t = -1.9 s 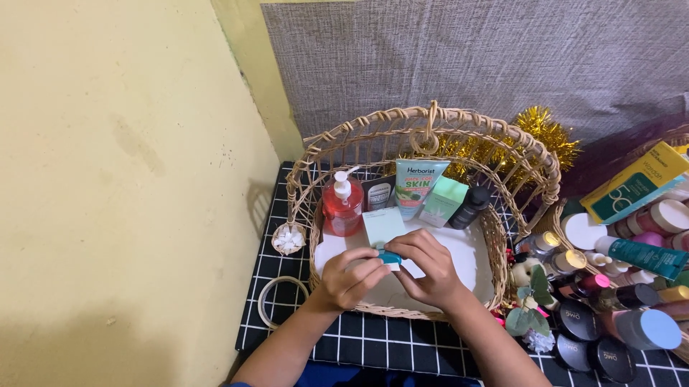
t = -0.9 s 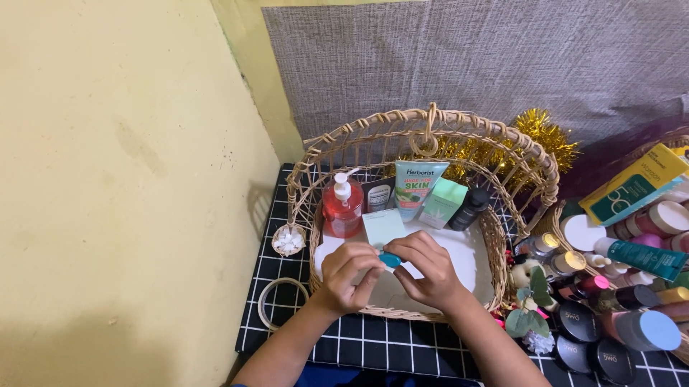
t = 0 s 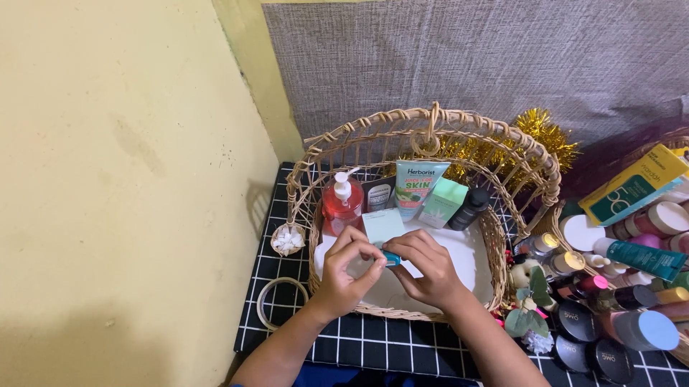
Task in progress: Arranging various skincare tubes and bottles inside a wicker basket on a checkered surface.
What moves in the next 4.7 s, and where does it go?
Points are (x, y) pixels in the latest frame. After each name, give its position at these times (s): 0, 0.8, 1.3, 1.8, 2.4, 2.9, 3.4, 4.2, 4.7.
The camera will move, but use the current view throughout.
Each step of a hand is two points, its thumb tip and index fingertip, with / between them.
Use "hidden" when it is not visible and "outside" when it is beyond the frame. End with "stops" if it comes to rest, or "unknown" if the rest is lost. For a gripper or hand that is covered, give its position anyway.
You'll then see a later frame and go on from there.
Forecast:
left hand: (385, 260)/(382, 260) (388, 259)/(387, 258) (387, 262)/(385, 259) (386, 260)/(379, 241) (386, 258)/(390, 250) (384, 258)/(388, 247) (389, 263)/(392, 251) stops
right hand: (383, 259)/(381, 250) (387, 259)/(383, 249) (387, 258)/(385, 251) (388, 259)/(386, 252) (392, 252)/(390, 246) (393, 253)/(391, 263) (394, 257)/(395, 259) (395, 263)/(406, 254) (388, 253)/(399, 250)

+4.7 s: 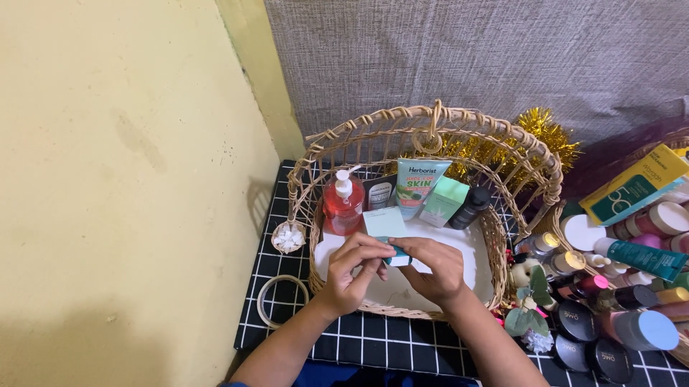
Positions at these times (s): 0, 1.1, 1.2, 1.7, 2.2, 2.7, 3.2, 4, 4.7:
small white tape backing strip: (399, 261) (390, 243) (390, 242) (386, 246) (389, 244) (387, 246) (385, 249) (298, 240) hidden
left hand: (379, 256)/(394, 254) (381, 247)/(385, 245) (381, 246)/(384, 247) (376, 244)/(379, 249) (382, 249)/(384, 250) (378, 243)/(382, 251) (376, 242)/(378, 248) (282, 227)/(287, 226) (274, 229)/(281, 229)
right hand: (389, 251)/(400, 248) (406, 252)/(395, 231) (406, 252)/(394, 231) (401, 253)/(388, 235) (405, 251)/(392, 231) (402, 253)/(388, 235) (399, 257)/(384, 241) stops

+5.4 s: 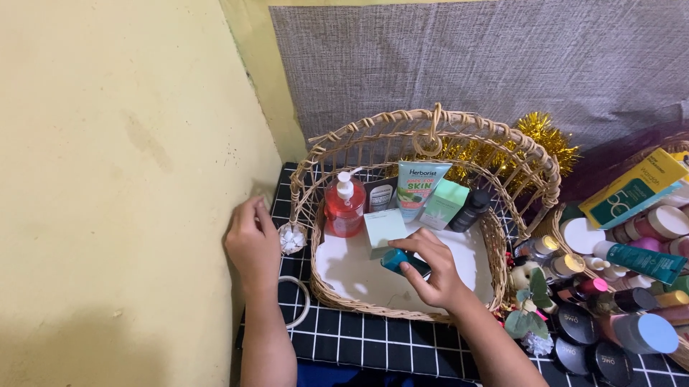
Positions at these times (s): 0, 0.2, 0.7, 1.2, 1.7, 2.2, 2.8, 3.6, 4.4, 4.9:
small teal sunscreen tube: (404, 262) (405, 261) (392, 251) (372, 246) (354, 237) (352, 233) stops
left hand: (257, 204)/(262, 198) (255, 216)/(257, 207) (364, 246)/(366, 223) (370, 243)/(374, 222) (354, 235)/(350, 216) (348, 224)/(349, 216) (350, 228)/(352, 223) (350, 227)/(352, 223) (349, 228)/(346, 223) (348, 224)/(346, 220)
right hand: (402, 261)/(390, 244) (405, 259)/(392, 243) (406, 256)/(408, 245) (384, 259)/(381, 254) (399, 240)/(389, 233) (395, 242)/(387, 239) stops

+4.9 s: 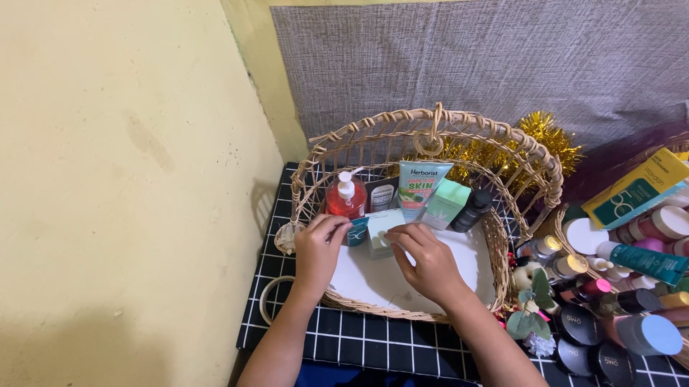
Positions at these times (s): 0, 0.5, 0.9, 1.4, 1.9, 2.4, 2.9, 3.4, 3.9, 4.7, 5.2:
right hand: (395, 244)/(386, 241) (395, 245)/(386, 241) (395, 245)/(386, 242) (395, 244)/(386, 241) (398, 244)/(387, 243) (400, 244)/(389, 242) (399, 244)/(388, 243) (399, 245)/(387, 242) (399, 244)/(387, 243) (402, 241)/(391, 239) (423, 234)/(413, 228)

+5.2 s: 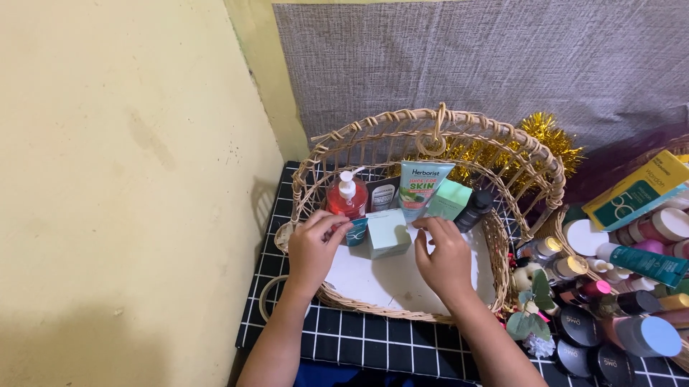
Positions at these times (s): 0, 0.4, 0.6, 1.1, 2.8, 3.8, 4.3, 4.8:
teal sunscreen tube with white cap: (644, 261) (644, 261) (644, 261) (644, 261) (643, 261) (578, 250) (533, 243) (399, 230)
left hand: (350, 225)/(347, 220) (350, 224)/(347, 223) (358, 234)/(357, 234) (384, 252)/(377, 252) (383, 250)/(378, 250) (385, 248)/(378, 249) (380, 247)/(378, 246) (365, 239)/(373, 233)
right hand: (424, 234)/(414, 228) (420, 235)/(411, 229) (419, 235)/(411, 229) (417, 233)/(411, 228) (669, 259)/(674, 269) unknown

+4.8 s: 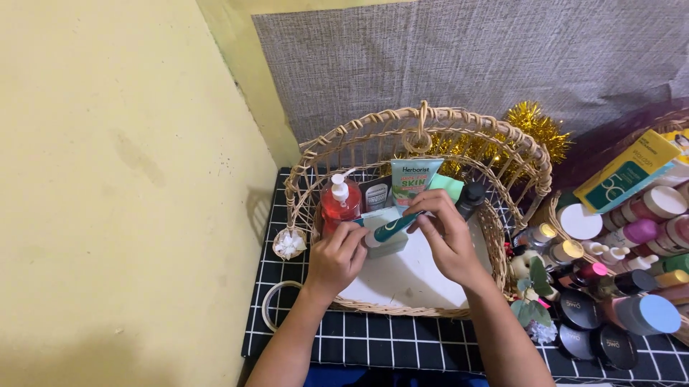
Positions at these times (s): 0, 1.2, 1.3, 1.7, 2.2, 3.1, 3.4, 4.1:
teal sunscreen tube with white cap: (392, 229) (399, 233) (400, 233) (403, 231) (405, 230) stops
left hand: (361, 239)/(368, 233) (371, 250)/(385, 231) (376, 254)/(386, 232) (382, 252)/(384, 233) (383, 255)/(381, 231) (388, 254)/(386, 239) (386, 257)/(389, 241) (387, 263)/(389, 243)
right hand: (423, 213)/(408, 210) (418, 220)/(412, 218) (419, 220)/(413, 218) (424, 219)/(416, 216) (400, 232)/(411, 205) (403, 230)/(421, 205) (407, 227)/(422, 206) (408, 225)/(417, 206)

